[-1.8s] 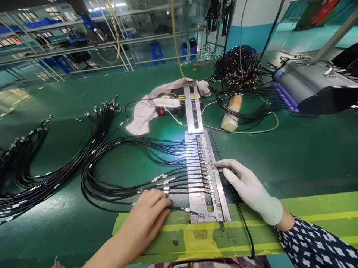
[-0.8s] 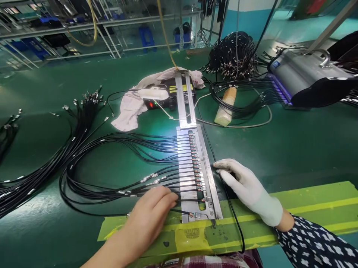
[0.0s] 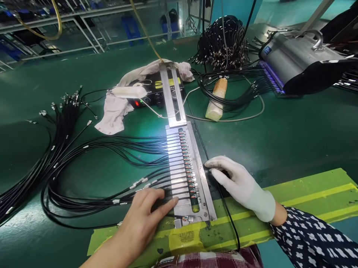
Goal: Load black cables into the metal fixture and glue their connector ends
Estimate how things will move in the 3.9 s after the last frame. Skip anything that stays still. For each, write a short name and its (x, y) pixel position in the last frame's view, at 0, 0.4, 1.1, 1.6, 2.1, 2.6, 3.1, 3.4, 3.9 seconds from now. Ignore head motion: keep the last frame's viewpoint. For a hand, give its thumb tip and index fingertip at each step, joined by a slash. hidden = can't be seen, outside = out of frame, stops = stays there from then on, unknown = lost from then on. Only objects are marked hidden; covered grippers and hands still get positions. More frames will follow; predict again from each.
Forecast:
black cable with metal connector ends: (76, 227) (69, 235) (71, 233) (76, 227) (81, 223) (77, 228) (70, 234) (70, 234) hidden
plastic-wrapped yellow and orange bottle: (216, 99) (216, 99) (216, 99) (216, 99) (216, 99) (216, 99) (216, 99) (216, 99) (223, 81)
left hand: (158, 208)/(176, 199) (175, 204)/(193, 197) (161, 218)/(172, 211) (167, 217)/(180, 205) (167, 214)/(180, 206) (182, 216)/(196, 205) (187, 214)/(197, 203) (183, 213)/(193, 206) (192, 157)/(194, 161)
right hand: (214, 170)/(206, 169) (213, 169)/(206, 170) (215, 176)/(210, 177) (216, 176)/(209, 178) (216, 176)/(209, 178) (215, 175)/(209, 178) (215, 175)/(209, 179) (214, 176)/(208, 181) (203, 96)/(209, 87)

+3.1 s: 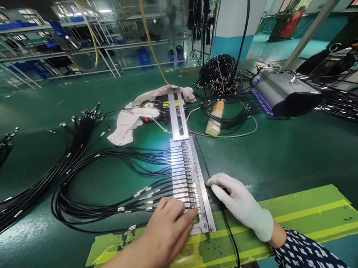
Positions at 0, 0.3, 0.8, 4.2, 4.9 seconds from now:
marker-style glue dispenser pen: hidden hidden hidden (289, 130) (255, 133)
plastic-wrapped yellow and orange bottle: (215, 118) (215, 118) (221, 103) (216, 112) (214, 117)
left hand: (188, 223)/(198, 213) (184, 222)/(194, 215) (193, 166)/(195, 171) (230, 126)/(219, 112) (172, 144)/(169, 143)
right hand: (214, 186)/(208, 189) (213, 186)/(208, 191) (203, 115)/(208, 109) (304, 120)/(279, 125) unknown

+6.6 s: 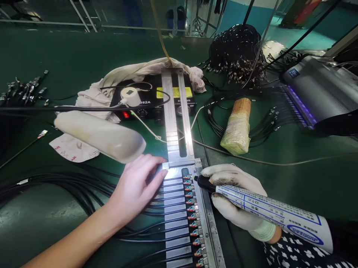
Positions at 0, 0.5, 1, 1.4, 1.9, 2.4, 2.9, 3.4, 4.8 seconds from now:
marker-style glue dispenser pen: (267, 210) (269, 211) (271, 212) (270, 213) (267, 210) (269, 211) (271, 211) (269, 210) (273, 219)
right hand: (213, 193)/(212, 185) (216, 194)/(213, 188) (218, 192)/(214, 188) (217, 192)/(213, 189) (213, 191)/(212, 185) (215, 193)/(213, 188) (217, 192)/(214, 188) (213, 194)/(213, 187) (216, 199)/(214, 194)

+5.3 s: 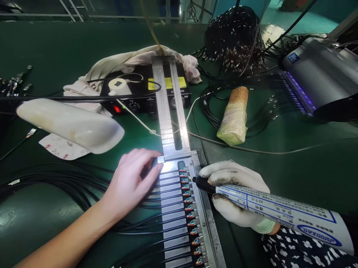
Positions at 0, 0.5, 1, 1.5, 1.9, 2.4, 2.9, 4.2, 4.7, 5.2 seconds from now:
marker-style glue dispenser pen: (271, 210) (269, 207) (285, 229) (271, 225) (276, 228) (276, 227) (272, 224) (282, 240) (280, 238) (276, 232)
right hand: (213, 192)/(210, 186) (210, 192)/(209, 184) (219, 207)/(218, 194) (212, 202)/(210, 195) (215, 205)/(211, 197) (215, 205)/(212, 197) (212, 202)/(210, 193) (220, 215)/(216, 206) (219, 213)/(215, 204) (216, 209)/(213, 200)

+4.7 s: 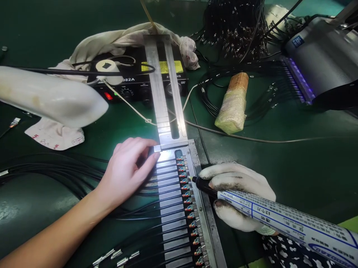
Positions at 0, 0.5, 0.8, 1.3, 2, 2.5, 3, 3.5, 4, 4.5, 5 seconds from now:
marker-style glue dispenser pen: (275, 218) (271, 213) (275, 216) (278, 230) (279, 230) (274, 224) (275, 224) (281, 245) (276, 236) (279, 241) (279, 240)
right hand: (215, 198)/(211, 190) (213, 195)/(210, 186) (214, 198)/(212, 187) (217, 207)/(213, 198) (221, 208)/(216, 200) (218, 206)/(214, 196) (217, 206)/(215, 195) (221, 221)/(218, 211) (220, 217)/(216, 204) (220, 221)/(218, 208) (219, 218)/(219, 208)

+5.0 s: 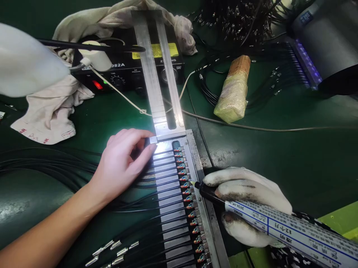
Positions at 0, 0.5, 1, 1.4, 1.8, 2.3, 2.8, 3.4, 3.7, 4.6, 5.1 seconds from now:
marker-style glue dispenser pen: (282, 229) (278, 225) (310, 259) (293, 247) (295, 249) (296, 251) (293, 247) (290, 240) outside outside outside
right hand: (218, 208)/(217, 198) (219, 209)/(216, 196) (238, 235)/(233, 213) (224, 225)/(219, 207) (226, 228)/(221, 210) (228, 228)/(223, 213) (228, 226)/(221, 209) (223, 218)/(218, 203) (237, 244)/(232, 224) (227, 240)/(223, 221) (227, 244)/(225, 225)

